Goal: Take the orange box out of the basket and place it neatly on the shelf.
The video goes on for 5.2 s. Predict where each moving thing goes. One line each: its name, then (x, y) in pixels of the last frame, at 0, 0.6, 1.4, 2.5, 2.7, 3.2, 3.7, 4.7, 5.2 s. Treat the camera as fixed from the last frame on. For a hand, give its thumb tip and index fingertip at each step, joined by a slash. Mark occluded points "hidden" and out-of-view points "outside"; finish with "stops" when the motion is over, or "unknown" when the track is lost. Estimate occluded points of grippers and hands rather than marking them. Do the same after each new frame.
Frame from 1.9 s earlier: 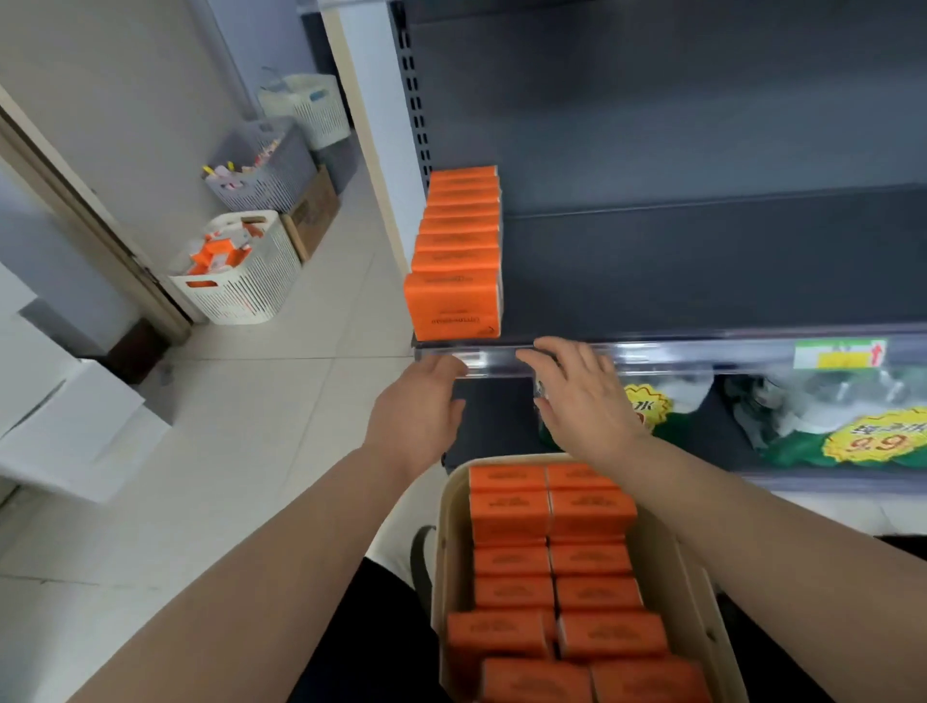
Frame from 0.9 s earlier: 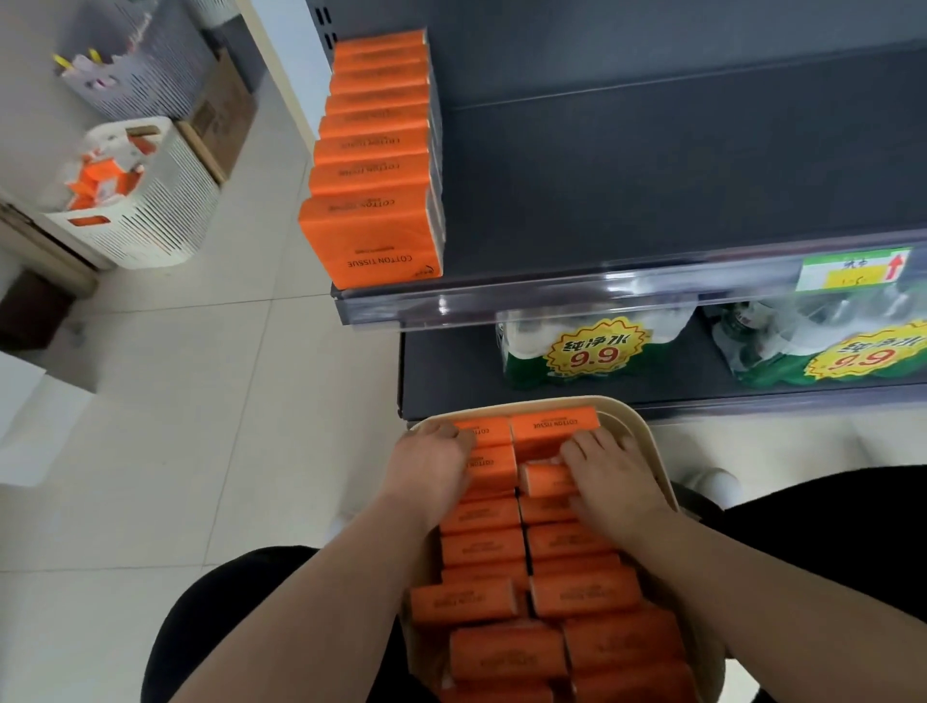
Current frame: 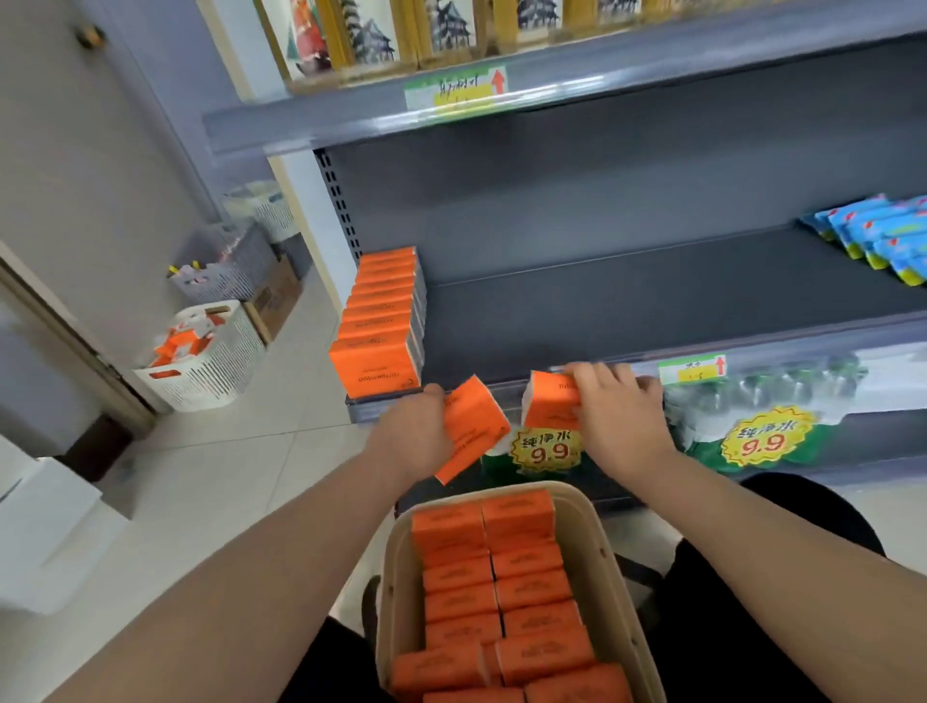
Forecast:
orange tissue pack: (466, 428) (477, 279) (446, 247) stops
orange tissue pack: (558, 401) (541, 296) (500, 282) (448, 275) (450, 264) stops
orange tissue pack: (448, 530) (448, 530) (448, 530) (448, 530) (448, 530) (455, 525) (461, 532) (474, 414) (476, 303)
orange tissue pack: (519, 517) (519, 517) (519, 517) (519, 517) (519, 517) (515, 515) (517, 530) (540, 388) (556, 312)
left hand: (434, 426)/(437, 409) (452, 272)/(458, 254) (405, 233)/(411, 216) (383, 252)/(400, 230) (397, 269)/(405, 248) (435, 504)/(445, 478) (435, 515)/(446, 498) (471, 407)/(457, 385) (463, 290)/(468, 267)
right hand: (587, 411)/(563, 366) (570, 292)/(547, 258) (522, 272)/(499, 243) (469, 277)/(457, 237) (475, 299)/(472, 266) (526, 485)/(507, 461) (525, 517)/(507, 490) (557, 396)/(556, 372) (578, 306)/(567, 274)

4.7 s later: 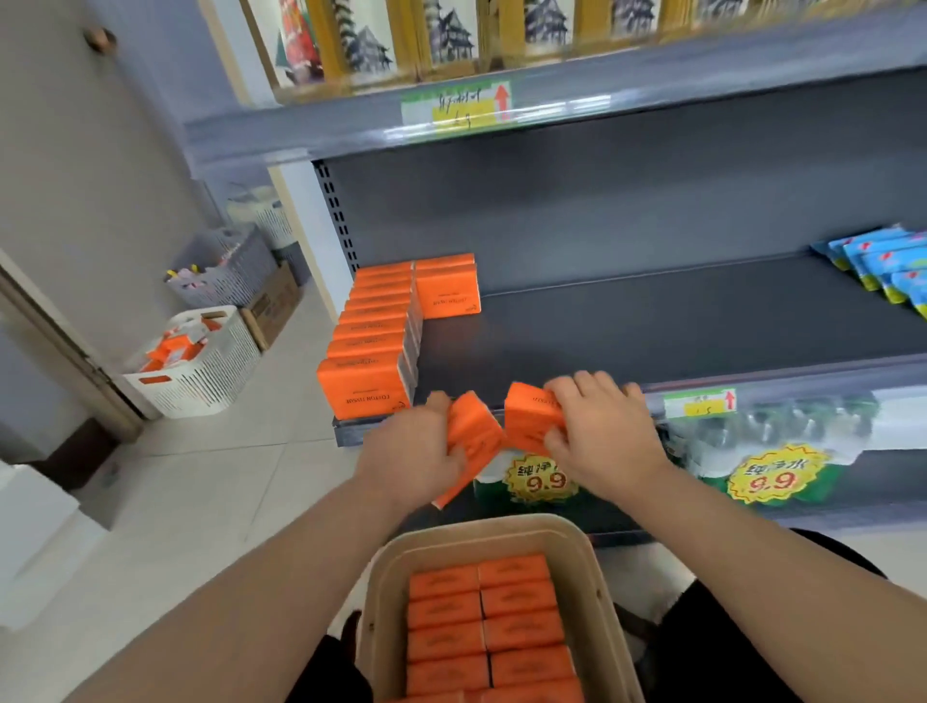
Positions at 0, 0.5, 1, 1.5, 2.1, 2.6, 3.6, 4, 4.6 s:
orange tissue pack: (466, 445) (475, 322) (463, 299) (445, 284) stops
orange tissue pack: (537, 417) (559, 331) (535, 323) (480, 320) (443, 312) (446, 305) stops
orange tissue pack: hidden hidden hidden hidden hidden hidden outside outside (445, 557)
orange tissue pack: hidden hidden hidden hidden hidden hidden outside (523, 681) (520, 505)
left hand: (462, 439)/(448, 415) (460, 310)/(466, 286) (451, 292)/(467, 269) (400, 273)/(410, 252) (376, 269)/(388, 242) (379, 285)/(389, 259) (441, 699)/(437, 670) (454, 687)/(446, 668) (425, 546)/(421, 528)
right hand: (555, 430)/(556, 403) (580, 332)/(570, 298) (552, 317)/(539, 286) (491, 313)/(479, 284) (454, 311)/(448, 275) (457, 335)/(457, 291) outside/(505, 652) (526, 678)/(513, 632) (530, 500)/(520, 467)

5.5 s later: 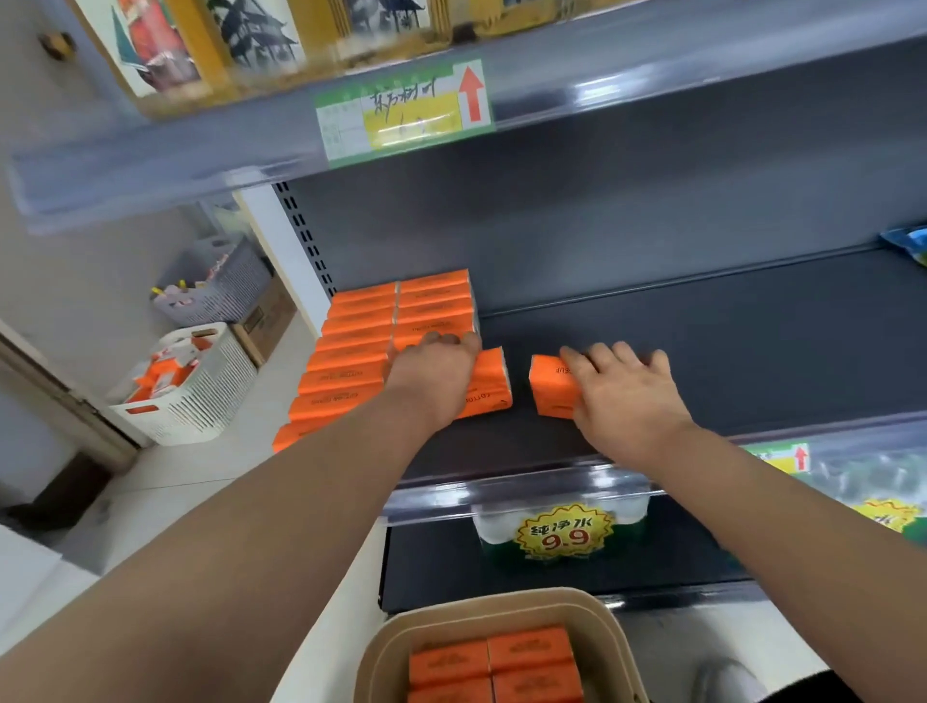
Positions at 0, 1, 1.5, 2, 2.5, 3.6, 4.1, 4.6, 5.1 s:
orange tissue pack: (475, 383) (434, 343) stops
orange tissue pack: (559, 387) (431, 389) (433, 393) (441, 367) stops
orange tissue pack: outside outside outside outside outside (448, 547) (455, 416) (417, 404) (417, 404)
orange tissue pack: outside outside outside outside outside (552, 467) (564, 414) (481, 435) (423, 438)
left hand: (447, 377)/(465, 340) (338, 329)/(351, 301) (353, 354)/(373, 323) (447, 702)/(453, 658) outside (433, 517)/(427, 457) (443, 401)/(456, 364) (411, 382)/(419, 344) (329, 382)/(344, 354)
right hand: (575, 391)/(565, 336) (452, 381)/(413, 346) (457, 407)/(421, 348) outside/(507, 665) outside (579, 477)/(559, 415) (596, 426)/(556, 368) (496, 421)/(465, 379) (434, 436)/(416, 389)

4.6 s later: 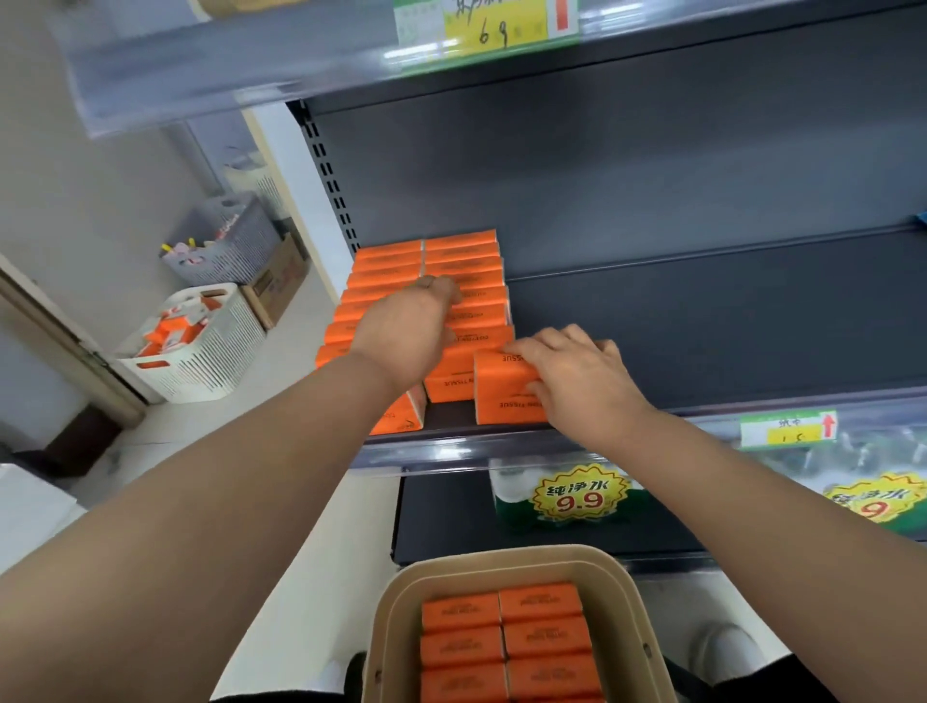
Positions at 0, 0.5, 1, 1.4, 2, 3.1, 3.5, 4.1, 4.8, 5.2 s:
orange tissue pack: (513, 387) (450, 390) (454, 395) (466, 390) stops
orange tissue pack: outside outside outside outside outside (594, 332) (589, 269) (557, 250) (534, 231) (534, 231)
orange tissue pack: outside outside outside outside outside (710, 341) (668, 305) (630, 277) (538, 262) (529, 264)
left hand: (446, 331)/(455, 294) (367, 324)/(381, 298) (382, 360)/(399, 332) outside outside (572, 328)/(559, 270) (577, 264)/(580, 233) (542, 235)/(557, 212) (480, 216)/(499, 211) (471, 223)/(494, 213)
right hand: (531, 372)/(502, 330) (465, 385)/(449, 339) (469, 411)/(459, 345) outside/(527, 679) outside (744, 349)/(726, 293) (700, 307)/(668, 263) (656, 279)/(629, 237) (554, 259)/(537, 228) (549, 262)/(542, 212)

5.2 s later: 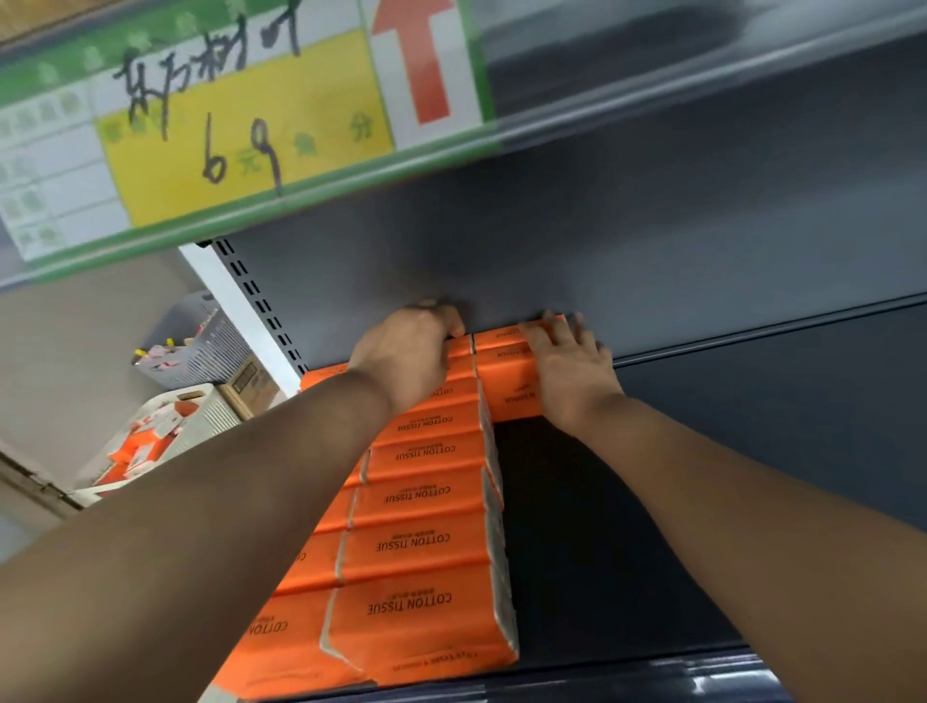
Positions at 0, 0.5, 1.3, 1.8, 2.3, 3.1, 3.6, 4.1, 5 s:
orange tissue pack: (516, 381) (533, 372) stops
orange tissue pack: outside outside outside outside outside outside outside (692, 638) (560, 405)
orange tissue pack: outside outside outside outside outside outside outside (841, 552) (678, 463)
left hand: (430, 345)/(460, 326) (439, 441)/(449, 397) outside outside outside outside outside (649, 571)/(621, 506) (526, 388)/(536, 354)
right hand: (542, 377)/(525, 313) (571, 476)/(545, 391) outside outside outside outside outside outside/(871, 474) (712, 462)/(672, 397)

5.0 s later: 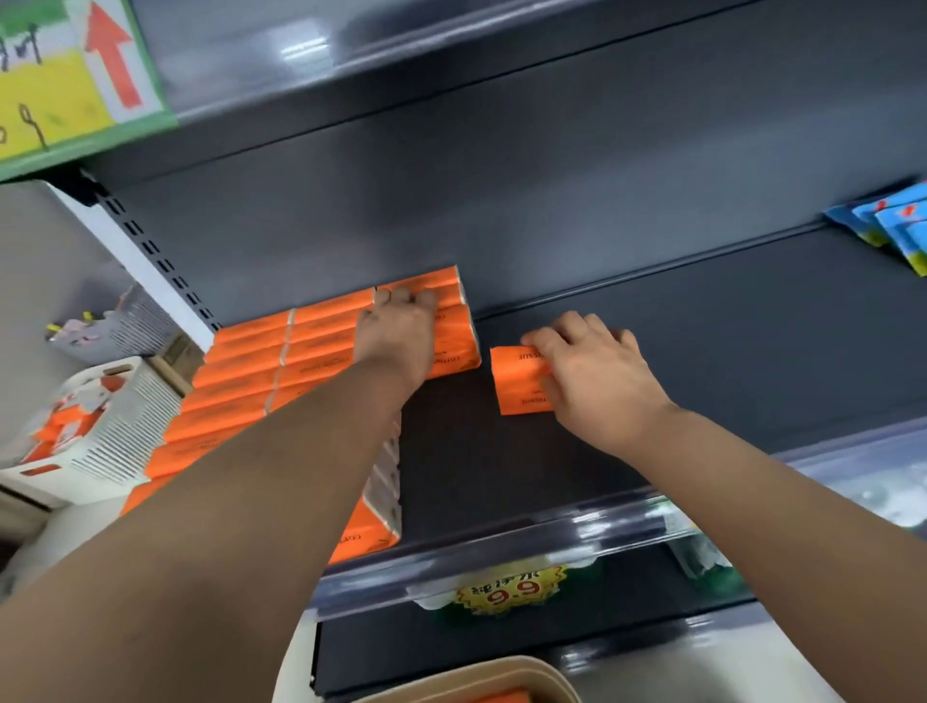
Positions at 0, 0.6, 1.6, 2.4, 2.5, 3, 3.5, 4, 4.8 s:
orange tissue pack: (443, 342) (418, 327) stops
orange tissue pack: (527, 380) (426, 371) (438, 366) stops
orange tissue pack: outside outside outside outside outside outside outside outside (475, 489)
orange tissue pack: outside outside outside outside outside outside outside outside (588, 455)
left hand: (415, 330)/(425, 300) (308, 332)/(335, 291) (304, 453)/(314, 406) outside outside outside outside outside (440, 481)/(435, 405)
right hand: (551, 376)/(522, 327) (448, 364)/(418, 319) (443, 471)/(426, 402) outside outside outside outside outside (653, 468)/(604, 384)

